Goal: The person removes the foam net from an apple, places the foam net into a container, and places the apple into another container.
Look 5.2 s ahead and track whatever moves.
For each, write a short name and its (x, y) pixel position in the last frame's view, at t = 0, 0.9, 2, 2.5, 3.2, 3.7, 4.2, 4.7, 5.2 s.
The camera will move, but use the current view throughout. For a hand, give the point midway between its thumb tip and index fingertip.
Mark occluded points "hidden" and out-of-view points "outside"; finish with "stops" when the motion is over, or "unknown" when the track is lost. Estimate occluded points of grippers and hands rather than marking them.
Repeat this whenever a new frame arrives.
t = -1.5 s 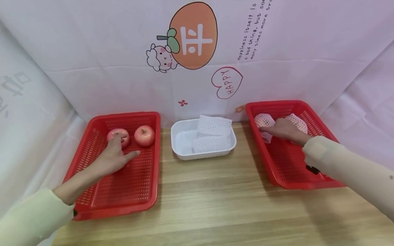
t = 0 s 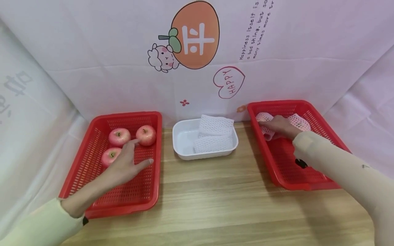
red apple: (265, 122) (269, 123) (263, 112) (244, 128) (223, 159) (215, 176) (210, 187) (208, 191) (208, 191)
white foam net: (265, 124) (270, 124) (264, 113) (245, 129) (223, 159) (215, 175) (209, 187) (207, 191) (207, 191)
left hand: (149, 150) (155, 152) (168, 165) (172, 167) (176, 168) (184, 169) (188, 174) (192, 180) (196, 182)
right hand: (265, 127) (274, 127) (269, 113) (249, 129) (228, 159) (220, 176) (215, 187) (213, 190) (212, 189)

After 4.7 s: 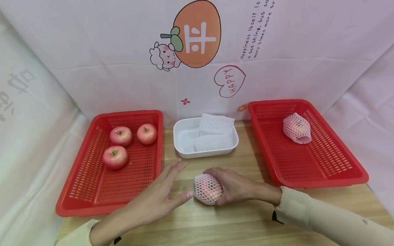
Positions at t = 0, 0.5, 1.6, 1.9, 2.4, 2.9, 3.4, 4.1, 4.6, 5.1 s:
red apple: (209, 189) (209, 189) (210, 188) (210, 188) (210, 186) (211, 184) (211, 186) (210, 188) (205, 190) (200, 193)
left hand: (194, 177) (197, 179) (200, 184) (200, 183) (199, 182) (197, 183) (201, 184) (208, 189) (209, 191) (206, 193)

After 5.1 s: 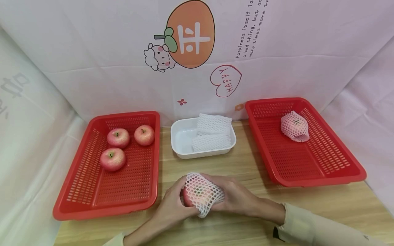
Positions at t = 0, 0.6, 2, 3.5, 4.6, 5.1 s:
red apple: (198, 193) (194, 194) (160, 181) (135, 147) (143, 151) (144, 152)
white foam net: (203, 193) (202, 190) (200, 124) (190, 127) (186, 131) (189, 127)
left hand: (203, 193) (201, 192) (170, 177) (140, 140) (150, 151) (147, 149)
right hand: (206, 192) (213, 190) (211, 121) (193, 123) (192, 123) (200, 116)

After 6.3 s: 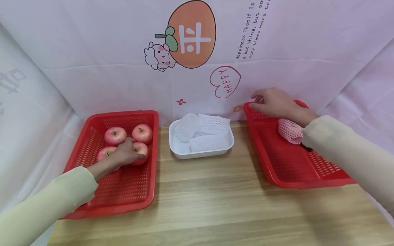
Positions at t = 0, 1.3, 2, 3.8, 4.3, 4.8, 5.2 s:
red apple: (290, 129) (290, 129) (290, 129) hidden (284, 120) (285, 115) (286, 113)
white foam net: (291, 131) (291, 131) (291, 131) hidden (282, 120) (283, 115) (283, 113)
left hand: (143, 150) (140, 136) (149, 137) (164, 149) (165, 149) (167, 152) (173, 157)
right hand: (254, 102) (301, 127) (297, 133) unknown

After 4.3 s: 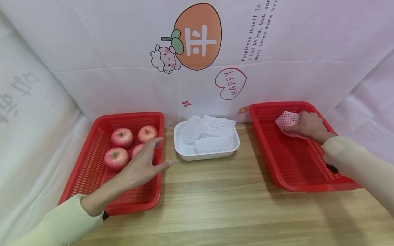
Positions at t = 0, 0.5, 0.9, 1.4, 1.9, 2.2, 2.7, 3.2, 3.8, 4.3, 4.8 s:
red apple: (291, 122) (292, 117) (293, 115) (272, 125) (248, 145) (238, 159) (226, 176) (213, 184) stops
white foam net: (289, 122) (290, 117) (290, 115) (269, 125) (246, 145) (235, 159) (222, 176) (211, 184) stops
left hand: (170, 151) (173, 153) (178, 158) (187, 168) (192, 177) (193, 181) (195, 187) stops
right hand: (294, 126) (296, 121) (297, 118) (275, 127) (251, 146) (242, 160) (230, 176) (218, 184) (215, 185) (217, 184) (224, 181)

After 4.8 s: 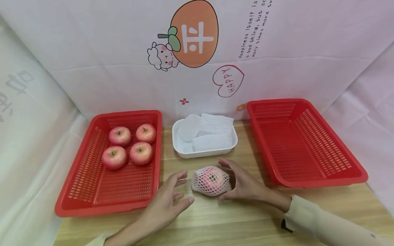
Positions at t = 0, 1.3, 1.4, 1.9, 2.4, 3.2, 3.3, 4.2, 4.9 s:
red apple: (212, 180) (213, 182) (213, 182) (214, 183) (212, 187) (206, 190) (204, 190) (197, 189) (190, 187)
white foam net: (211, 181) (211, 182) (211, 182) (212, 184) (210, 188) (207, 192) (206, 192) (203, 190) (199, 187)
left hand: (196, 184) (197, 184) (197, 184) (197, 184) (199, 186) (204, 194) (205, 195) (202, 192) (197, 188)
right hand: (222, 178) (215, 183) (215, 183) (216, 184) (214, 188) (211, 189) (210, 190) (212, 189) (216, 186)

